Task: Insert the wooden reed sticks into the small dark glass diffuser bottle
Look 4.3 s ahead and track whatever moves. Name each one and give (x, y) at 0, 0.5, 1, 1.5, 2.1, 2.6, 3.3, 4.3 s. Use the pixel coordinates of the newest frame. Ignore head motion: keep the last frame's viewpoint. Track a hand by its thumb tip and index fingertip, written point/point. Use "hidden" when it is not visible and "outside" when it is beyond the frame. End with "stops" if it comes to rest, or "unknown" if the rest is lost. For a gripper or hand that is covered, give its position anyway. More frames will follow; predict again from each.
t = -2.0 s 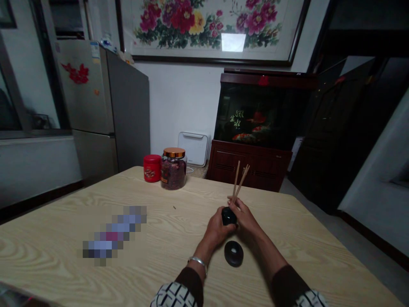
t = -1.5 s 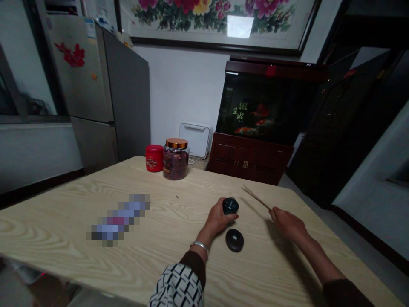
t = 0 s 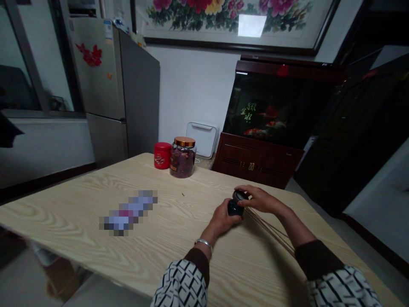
small dark glass diffuser bottle: (235, 210) (237, 210) (236, 209) (235, 209) (236, 212) (239, 220) (239, 220) (238, 213)
round dark bottle lid: (241, 196) (240, 195) (239, 197) (238, 198) (239, 199) (243, 205) (243, 205) (241, 203)
left hand: (242, 219)/(236, 202) (242, 219)/(237, 203) (242, 219)/(236, 203) (240, 219)/(236, 202) (219, 200)/(216, 194) (225, 199)/(223, 203) (231, 153)/(237, 201) (248, 224)/(242, 212)
right hand: (240, 202)/(235, 190) (234, 195)/(233, 179) (238, 203)/(235, 186) (233, 198)/(239, 196) (235, 210)/(237, 199) (261, 212)/(257, 218) (349, 175)/(326, 216) (234, 202)/(242, 198)

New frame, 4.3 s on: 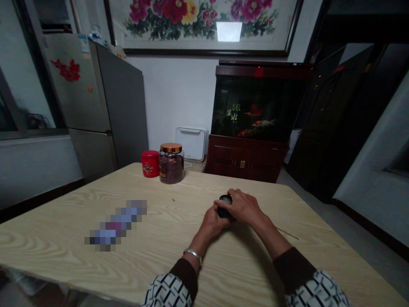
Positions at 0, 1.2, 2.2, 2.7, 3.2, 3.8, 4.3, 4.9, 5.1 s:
round dark bottle lid: (225, 200) (239, 190) (235, 239) stops
wooden reed stick: hidden hidden (262, 201) (244, 174) (231, 180) stops
wooden reed stick: hidden hidden hidden hidden hidden hidden (266, 191) (248, 176) (237, 181)
left hand: (235, 220)/(229, 210) (231, 219)/(225, 207) (231, 216)/(222, 203) stops
right hand: (219, 201)/(227, 196) (235, 199)/(238, 187) (266, 205)/(265, 207) (239, 179)/(241, 180) (225, 192)/(228, 193) (260, 217)/(259, 219) (268, 184)/(268, 184) (242, 181)/(243, 179) (237, 186)/(236, 186)

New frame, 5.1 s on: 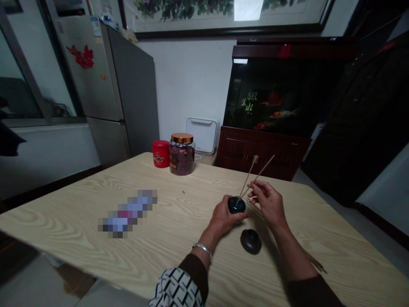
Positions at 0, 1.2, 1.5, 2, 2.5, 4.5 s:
wooden reed stick: hidden (285, 172) (271, 173) (244, 172) (244, 172) hidden
wooden reed stick: hidden hidden hidden (271, 222) (273, 216) (254, 179)
right hand: (257, 184)/(254, 183) (277, 177)/(279, 178) (263, 179)/(264, 180) (273, 222)/(273, 223) (277, 217)/(278, 220) (272, 223)/(271, 226)

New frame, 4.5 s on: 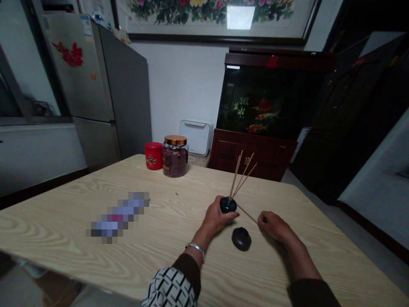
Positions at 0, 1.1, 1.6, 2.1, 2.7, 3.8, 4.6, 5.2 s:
small dark glass diffuser bottle: (228, 206) (228, 206) (227, 207) (228, 206) (228, 206) (227, 206) (230, 196) (235, 198)
bunch of wooden reed sticks: hidden hidden hidden hidden hidden (239, 173) (243, 166) (248, 165)
wooden reed stick: (257, 223) (260, 174) (248, 179) (248, 179) (248, 179) hidden hidden hidden
wooden reed stick: hidden (256, 223) (256, 223) (260, 226) (281, 183) (240, 175) hidden hidden
left hand: (238, 215)/(228, 201) (239, 215)/(228, 201) (238, 215)/(227, 202) (238, 215)/(228, 201) (238, 215)/(228, 202) (237, 214)/(227, 202) (225, 214)/(220, 194) (243, 214)/(235, 184)
right hand: (261, 221)/(260, 224) (252, 180)/(252, 179) (261, 221)/(261, 223) (266, 226)/(266, 229) (275, 185)/(276, 184) (232, 194)/(235, 193) (228, 194)/(232, 187) (263, 207)/(259, 181)

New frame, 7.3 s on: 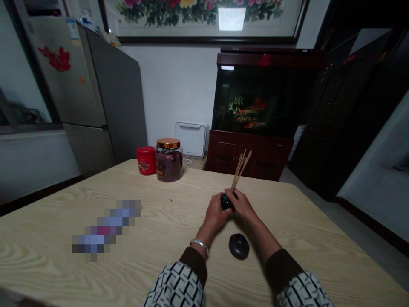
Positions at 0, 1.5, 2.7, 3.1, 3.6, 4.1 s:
small dark glass diffuser bottle: (228, 202) (227, 218) hidden (227, 217) (228, 217) hidden
round dark bottle lid: (238, 246) (249, 221) (227, 202) (229, 205) stops
bunch of wooden reed sticks: (240, 172) (266, 234) stops
left hand: (231, 209)/(226, 194) (233, 229)/(230, 209) unknown
right hand: (227, 192)/(225, 192) (241, 231)/(237, 211) (219, 206)/(228, 192) (223, 198)/(230, 185) (225, 201)/(231, 185) (224, 211)/(226, 197)

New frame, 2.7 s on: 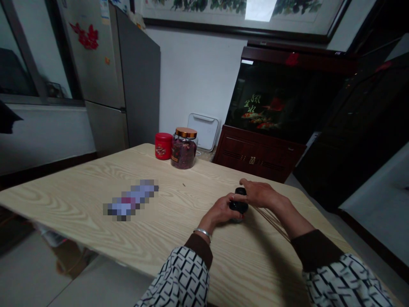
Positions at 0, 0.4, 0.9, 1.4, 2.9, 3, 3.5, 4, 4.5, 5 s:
small dark glass diffuser bottle: hidden (238, 207) (239, 207) hidden (270, 216) (270, 216) (270, 216) (270, 216) (243, 197) (242, 199)
round dark bottle lid: (241, 193) (243, 195) (243, 197) (244, 196) (275, 198) (275, 198) (275, 198) (275, 198) (248, 186) (246, 186)
right hand: (234, 196)/(241, 185) (239, 189)/(244, 179) (241, 192)/(245, 179) (238, 200)/(240, 189) (353, 163)/(320, 202) (405, 146)/(355, 198) (342, 186)/(326, 230) (288, 191)/(277, 210) (235, 185)/(247, 184) (239, 190)/(240, 176)

